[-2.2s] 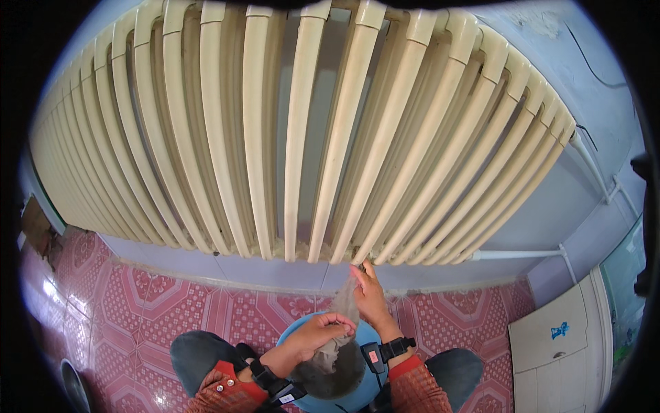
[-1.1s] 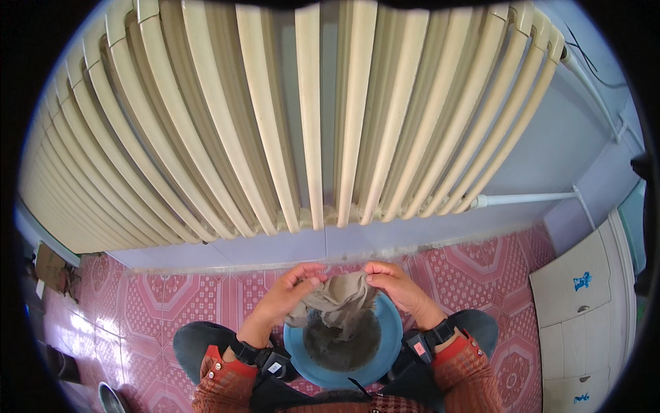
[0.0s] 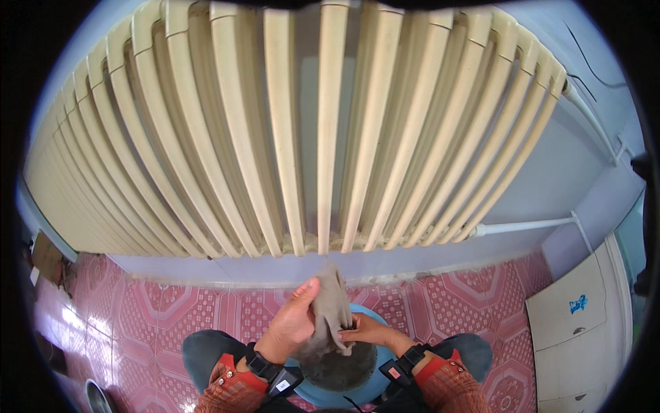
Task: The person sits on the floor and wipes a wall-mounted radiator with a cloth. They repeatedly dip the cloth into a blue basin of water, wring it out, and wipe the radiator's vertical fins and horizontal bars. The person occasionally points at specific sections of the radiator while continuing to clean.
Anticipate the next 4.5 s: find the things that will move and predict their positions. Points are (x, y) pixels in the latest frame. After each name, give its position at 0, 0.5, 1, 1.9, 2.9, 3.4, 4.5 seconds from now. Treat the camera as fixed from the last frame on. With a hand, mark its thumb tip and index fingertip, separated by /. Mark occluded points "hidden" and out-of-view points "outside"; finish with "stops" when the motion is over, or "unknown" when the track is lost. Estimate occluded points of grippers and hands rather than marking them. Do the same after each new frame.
gray-beige cleaning cloth: (328, 313) (348, 295) (355, 295) (358, 301) (362, 292) (364, 289) (356, 296)
left hand: (314, 283)/(330, 280) (351, 289)/(343, 253) (356, 271)/(353, 240) (354, 274)/(348, 239) (361, 269)/(361, 239) (352, 274)/(348, 240) (347, 273)/(350, 242)
right hand: (337, 338)/(329, 323) (337, 309)/(341, 292) (344, 307)/(349, 283) (358, 303)/(359, 288) (361, 297)/(361, 285) (356, 302)/(356, 290) (367, 301)/(365, 288)

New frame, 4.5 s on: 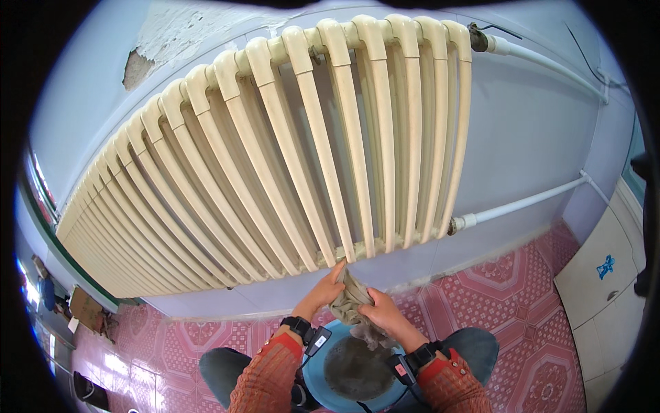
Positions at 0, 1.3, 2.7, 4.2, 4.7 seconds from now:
gray-beige cleaning cloth: (353, 304) (387, 288) (387, 292) (349, 352) (356, 357)
left hand: (343, 285)/(342, 257) (378, 262)/(374, 254) (397, 257)/(368, 230) (306, 346)/(311, 340) (321, 345)/(316, 334)
right hand: (359, 307)/(359, 295) (399, 283)/(395, 277) (387, 293)/(388, 280) (374, 330)/(379, 333) (357, 363)/(350, 344)

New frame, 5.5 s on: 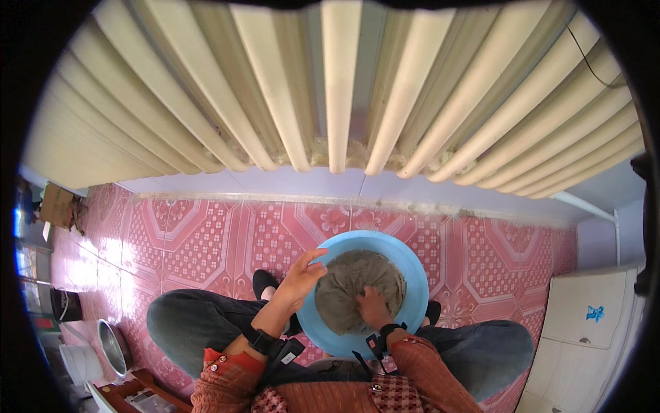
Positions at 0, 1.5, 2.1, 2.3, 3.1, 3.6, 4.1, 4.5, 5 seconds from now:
gray-beige cleaning cloth: (363, 281) (358, 288) (360, 282) (363, 286) (365, 282) (355, 291) (357, 288) (353, 297) (349, 293)
left hand: (325, 271)/(327, 253) (335, 291)/(336, 284) (344, 292)/(340, 274) (357, 309)/(353, 265) (351, 284)/(359, 263) (338, 274)/(339, 265) (355, 276)/(362, 272) (345, 270)/(355, 272) (349, 287)/(354, 274)
right hand: (358, 305)/(360, 300) (366, 309)/(360, 292) (373, 297)/(372, 297) (369, 284)/(367, 279) (393, 275)/(384, 277) (363, 281)/(362, 278) (361, 278)/(368, 269) (358, 280)/(352, 276) (337, 298)/(347, 282)

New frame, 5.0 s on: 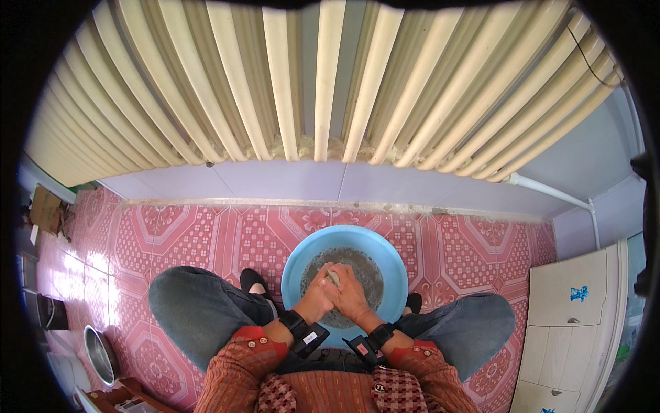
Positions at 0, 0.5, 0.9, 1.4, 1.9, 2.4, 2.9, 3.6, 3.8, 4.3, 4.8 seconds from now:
gray-beige cleaning cloth: (333, 279) (336, 285) (335, 272) (343, 269) (350, 273) (347, 273) (364, 287) (355, 279) (356, 280) (353, 285) (322, 261)
left hand: (333, 273)/(336, 264) (341, 277)/(344, 277) (328, 260)/(335, 255) (323, 248)/(342, 253) (360, 290)/(364, 269) (353, 262)/(363, 271) (367, 276)/(378, 288) (375, 290)/(374, 281) (371, 293)/(369, 288) (365, 296)/(359, 277) (338, 269)/(330, 259)
right hand: (322, 282)/(331, 269) (333, 274)/(333, 273) (340, 267)/(343, 252) (359, 255)/(350, 250) (356, 252)/(354, 251) (361, 257)/(361, 241) (371, 258)/(364, 249) (348, 260)/(346, 261) (346, 262)/(347, 264) (344, 267)/(344, 265) (387, 274)/(404, 266)

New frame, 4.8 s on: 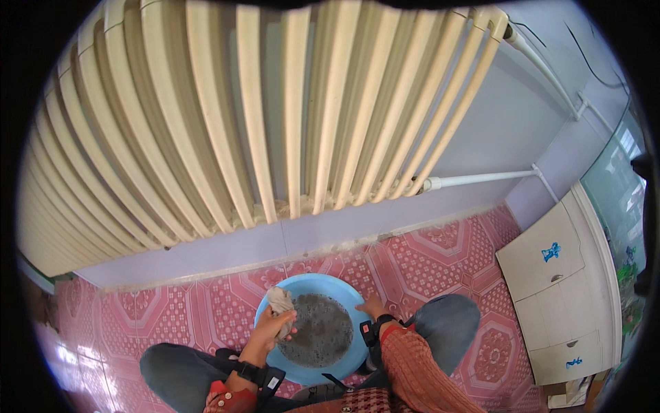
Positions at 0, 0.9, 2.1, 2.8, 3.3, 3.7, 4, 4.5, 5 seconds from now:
gray-beige cleaning cloth: (280, 310) (233, 316) (250, 303) (250, 311) (248, 315) (248, 318) (248, 318) (247, 319) (242, 321)
blue plastic basin: (313, 329) (289, 341) (271, 348) stops
left hand: (295, 313)/(288, 307) (247, 319)/(241, 313) (260, 312)/(247, 297) (258, 320)/(250, 304) (256, 324)/(248, 308) (255, 327)/(248, 310) (253, 328)/(247, 310) (253, 328)/(247, 310) (249, 331)/(243, 313)
right hand: (352, 307)/(367, 295) (331, 320)/(333, 316) (260, 286)/(264, 284) (277, 254)/(273, 217) (271, 239)/(274, 202) (275, 245)/(277, 207) (269, 239)/(276, 202) (266, 236)/(273, 203) (249, 255)/(254, 219)

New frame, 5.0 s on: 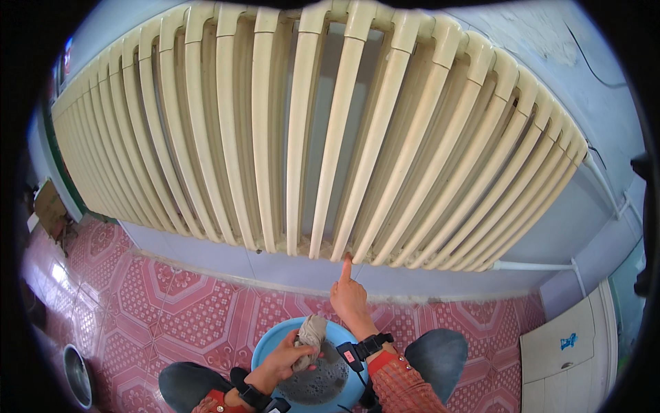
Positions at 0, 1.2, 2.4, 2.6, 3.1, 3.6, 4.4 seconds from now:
gray-beige cleaning cloth: (308, 340) (305, 341) (289, 335) (289, 336) (291, 335) (292, 335) (271, 326)
left hand: (316, 351)/(308, 332) (310, 352)/(304, 334) (296, 343)/(288, 328) (296, 344)/(288, 328) (297, 344)/(290, 328) (298, 343)/(290, 328) (280, 332)/(272, 319)
right hand: (337, 284)/(353, 255) (337, 283)/(351, 252) (317, 263)/(337, 235) (318, 276)/(333, 246) (316, 265)/(332, 235) (313, 265)/(335, 237) (302, 291)/(317, 262)

